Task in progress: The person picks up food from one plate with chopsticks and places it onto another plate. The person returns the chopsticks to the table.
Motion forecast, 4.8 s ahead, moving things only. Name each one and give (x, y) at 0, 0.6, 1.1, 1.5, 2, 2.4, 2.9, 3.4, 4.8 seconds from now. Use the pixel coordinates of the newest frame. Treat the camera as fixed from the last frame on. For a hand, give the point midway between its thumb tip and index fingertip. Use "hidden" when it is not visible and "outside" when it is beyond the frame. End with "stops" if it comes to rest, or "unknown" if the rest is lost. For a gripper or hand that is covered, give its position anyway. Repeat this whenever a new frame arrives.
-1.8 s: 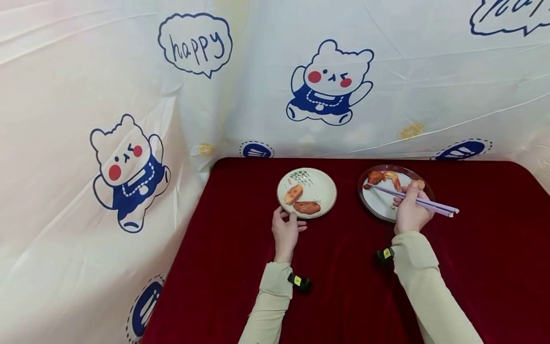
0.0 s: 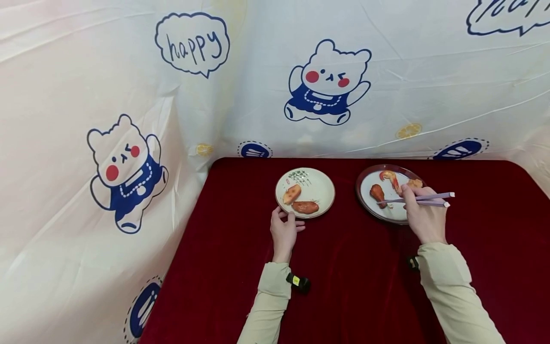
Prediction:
pair of purple chopsticks: (416, 200) (416, 206) (410, 208) (409, 210) (412, 210) (413, 209) (415, 210) (414, 207) (363, 211)
dark brown chicken drumstick: (377, 194) (375, 190) (372, 191) (371, 192) (373, 190) (373, 189) (373, 186) (369, 180) (322, 190)
right hand: (396, 189) (400, 192) (393, 195) (393, 196) (396, 195) (398, 195) (399, 194) (398, 191) (343, 198)

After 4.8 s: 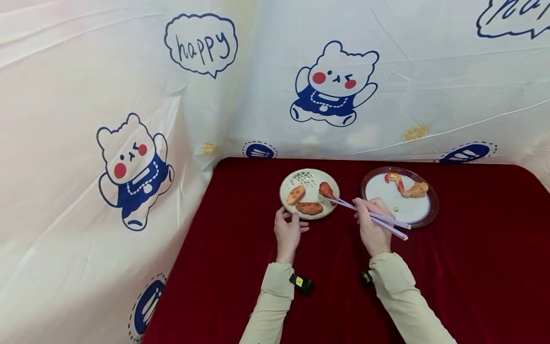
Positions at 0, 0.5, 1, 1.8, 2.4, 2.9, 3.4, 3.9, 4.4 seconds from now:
pair of purple chopsticks: (368, 213) (355, 211) (347, 209) (344, 205) (336, 202) stops
dark brown chicken drumstick: (327, 191) (322, 193) (316, 192) (313, 189) (307, 187) stops
right hand: (348, 200) (337, 201) (327, 200) (326, 197) (317, 195) stops

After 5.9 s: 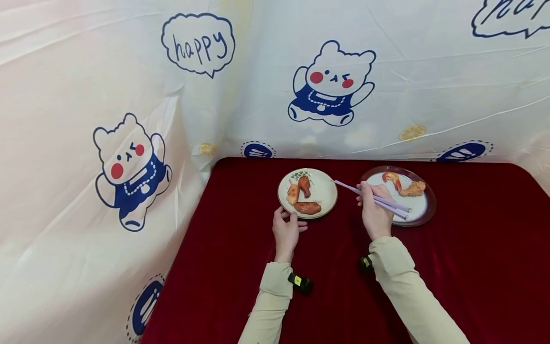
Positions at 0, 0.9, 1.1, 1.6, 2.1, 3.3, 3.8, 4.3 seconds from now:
pair of purple chopsticks: (371, 197) (428, 191) (429, 195) (428, 196) (426, 195) (417, 207) (420, 214) (421, 216)
orange shrimp: (392, 178) (392, 178) (392, 178) (392, 177) (391, 178) (380, 191) (378, 196) (378, 196)
right hand: (353, 183) (411, 175) (412, 179) (415, 182) (412, 182) (397, 194) (399, 202) (402, 202)

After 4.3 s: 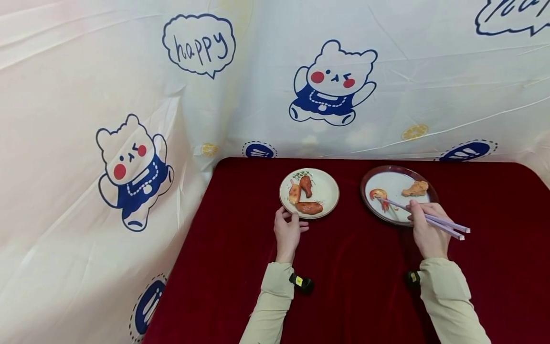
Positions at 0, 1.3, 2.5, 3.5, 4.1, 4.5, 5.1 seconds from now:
pair of purple chopsticks: (423, 216) (422, 212) (370, 211) (358, 210) (353, 207) (356, 207) (358, 209)
orange shrimp: (380, 196) (373, 184) (328, 188) (323, 192) stops
right hand: (404, 203) (402, 197) (349, 199) (337, 201) (333, 201) (336, 200) (338, 201)

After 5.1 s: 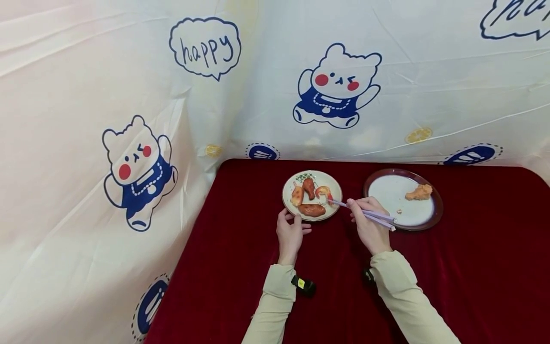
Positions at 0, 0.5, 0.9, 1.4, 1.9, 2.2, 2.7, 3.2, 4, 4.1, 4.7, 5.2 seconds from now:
pair of purple chopsticks: (362, 211) (356, 207) (354, 203) (350, 200) (351, 202) (353, 202) (362, 203) (382, 204) (449, 225) (452, 228) (456, 228) (444, 220)
right hand: (341, 203) (336, 200) (335, 198) (332, 194) (332, 195) (334, 196) (343, 194) (364, 192) (437, 208) (443, 211) (452, 214) (439, 206)

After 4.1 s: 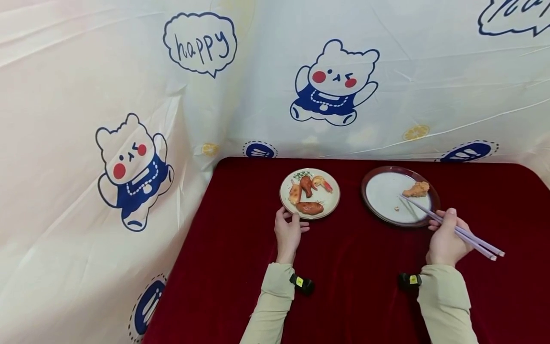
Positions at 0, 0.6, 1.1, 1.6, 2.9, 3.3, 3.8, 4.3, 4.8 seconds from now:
pair of purple chopsticks: (449, 226) (453, 225) (442, 217) (457, 222) (453, 219) (447, 214) (444, 212) (451, 220) (453, 223)
right hand: (440, 209) (449, 211) (436, 203) (449, 207) (440, 203) (431, 200) (428, 197) (439, 205) (443, 207)

